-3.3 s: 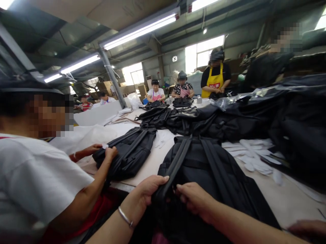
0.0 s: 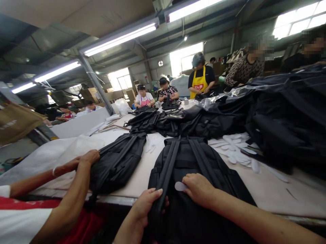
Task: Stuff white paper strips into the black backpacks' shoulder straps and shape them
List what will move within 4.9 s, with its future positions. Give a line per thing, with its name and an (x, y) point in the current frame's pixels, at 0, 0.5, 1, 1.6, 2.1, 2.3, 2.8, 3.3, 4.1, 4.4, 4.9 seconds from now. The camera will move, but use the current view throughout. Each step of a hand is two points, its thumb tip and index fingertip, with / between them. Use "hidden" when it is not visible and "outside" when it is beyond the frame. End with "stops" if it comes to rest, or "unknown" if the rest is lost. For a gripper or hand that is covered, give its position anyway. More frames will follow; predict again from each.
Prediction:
black backpack: (196, 190) (199, 191) (199, 189) (195, 185) (194, 184) (191, 182) (186, 181) stops
white paper strip: (181, 187) (178, 201) (183, 210) (171, 202) (163, 197) (161, 196) (159, 192) (159, 191) (158, 192) (160, 194) (161, 196)
left hand: (163, 190)/(162, 194) (159, 185)/(159, 190) (159, 187)/(162, 194) (162, 189)/(162, 195) (160, 191)/(155, 182) (160, 194)/(159, 188) (159, 195)/(161, 192) (162, 195)/(164, 194) (161, 195)/(164, 195) (162, 194)/(165, 196) (161, 193)/(165, 197)
right hand: (185, 190)/(185, 189) (177, 199)/(176, 204) (166, 189)/(165, 194) (167, 196)/(165, 198) (163, 187)/(166, 195) (162, 188)/(167, 194) (166, 194)/(168, 190) (158, 189)/(160, 194) (159, 191)/(158, 191) (162, 192)/(155, 186) (161, 193)/(154, 191)

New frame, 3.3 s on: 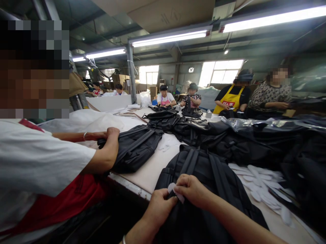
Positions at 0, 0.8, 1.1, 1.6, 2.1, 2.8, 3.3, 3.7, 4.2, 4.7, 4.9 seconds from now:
black backpack: (207, 195) (207, 194) (206, 194) (207, 195) (206, 195) (204, 193) (208, 199) (207, 200) (207, 201) (209, 200) (211, 201)
white paper strip: (176, 192) (174, 192) (175, 195) (177, 197) (176, 197) (180, 202) (183, 202) (180, 200) (180, 198) stops
left hand: (179, 197)/(179, 197) (178, 196)/(179, 197) (180, 196)/(180, 199) (179, 195)/(180, 200) (179, 197)/(180, 200) (178, 200)/(181, 203) (179, 202)/(181, 209) (178, 201)/(183, 201) (179, 201)/(181, 206) stops
right hand: (176, 189)/(177, 195) (175, 191)/(174, 191) (178, 194)/(170, 185) (177, 194)/(170, 189) (176, 193)/(171, 191) (173, 194)/(171, 195) (171, 193)/(172, 194) (173, 192)/(171, 194) (172, 193)/(173, 196) (174, 182)/(172, 184) (185, 182)/(179, 182)

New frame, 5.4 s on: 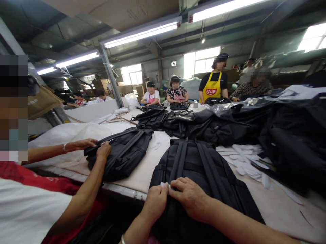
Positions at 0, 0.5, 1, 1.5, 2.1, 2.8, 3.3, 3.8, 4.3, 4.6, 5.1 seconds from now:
black backpack: (200, 190) (201, 189) (202, 190) (204, 191) (204, 190) (203, 189) (202, 187) (198, 183) (203, 188) (204, 188) (200, 190)
white paper strip: (166, 186) (171, 190) (171, 191) (169, 190) (168, 189) (171, 187) (169, 189) (172, 186) (169, 187) (175, 189) (175, 189)
left hand: (167, 183)/(168, 199) (165, 187)/(169, 193) (166, 189)/(171, 191) (169, 180)/(164, 189) (165, 179)/(161, 189) (175, 185)/(173, 198) (168, 179)/(165, 193) (170, 179)/(167, 192) (172, 183)/(171, 193) (157, 178)/(158, 184) (176, 202)/(180, 183)
right hand: (177, 200)/(166, 192) (174, 187)/(173, 190) (174, 187)/(173, 192) (173, 187)/(173, 192) (176, 193)/(171, 194) (175, 185)/(179, 199) (172, 184)/(174, 193) (169, 188)/(174, 191) (173, 190)/(174, 192) (187, 193)/(184, 189) (246, 193)/(241, 188)

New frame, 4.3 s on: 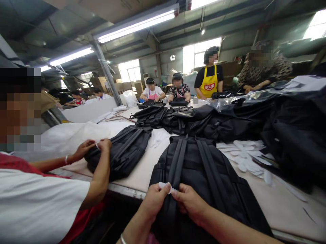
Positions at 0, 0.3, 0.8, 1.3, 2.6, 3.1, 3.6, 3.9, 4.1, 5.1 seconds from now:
black backpack: (204, 188) (204, 188) (201, 190) (210, 190) (224, 190) (223, 192) (221, 193) (224, 195) (225, 194) (226, 198)
left hand: (171, 183)/(171, 193) (156, 178)/(158, 184) (176, 202)/(179, 183) (248, 214)/(244, 215) (224, 141)/(226, 144) (221, 138)/(225, 143) (217, 138)/(221, 142) (220, 136)/(224, 139) (227, 137)/(231, 139) (215, 141)/(220, 143)
right hand: (172, 190)/(173, 192) (187, 194)/(184, 189) (248, 192)/(243, 187) (239, 188)/(231, 170) (265, 194)/(260, 203) (257, 198)/(269, 215) (261, 205)/(271, 221) (261, 204)/(262, 210) (248, 190)/(240, 173) (270, 225)/(275, 230)

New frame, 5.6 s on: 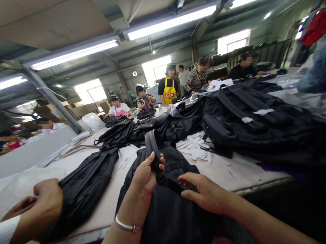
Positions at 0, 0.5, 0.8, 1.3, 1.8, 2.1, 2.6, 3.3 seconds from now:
black backpack: (164, 198) (163, 194) (163, 195) (162, 191) (163, 190) (164, 191) stops
left hand: (155, 154)/(159, 154) (158, 181)/(166, 183) (170, 202)/(170, 202) (175, 202)/(174, 201) (176, 204)/(174, 204) (174, 207)/(175, 208) (179, 212)/(178, 206) (176, 197)/(178, 197)
right hand: (185, 196)/(180, 188) (177, 178)/(176, 180) (177, 182)/(176, 182) (185, 186)/(187, 185) (198, 207)/(203, 211) (179, 198)/(183, 204) (173, 189)/(175, 196) (173, 194)/(178, 194)

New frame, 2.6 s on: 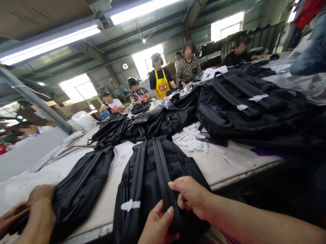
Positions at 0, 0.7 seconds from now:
left hand: (176, 206)/(176, 199) (172, 192)/(175, 190)

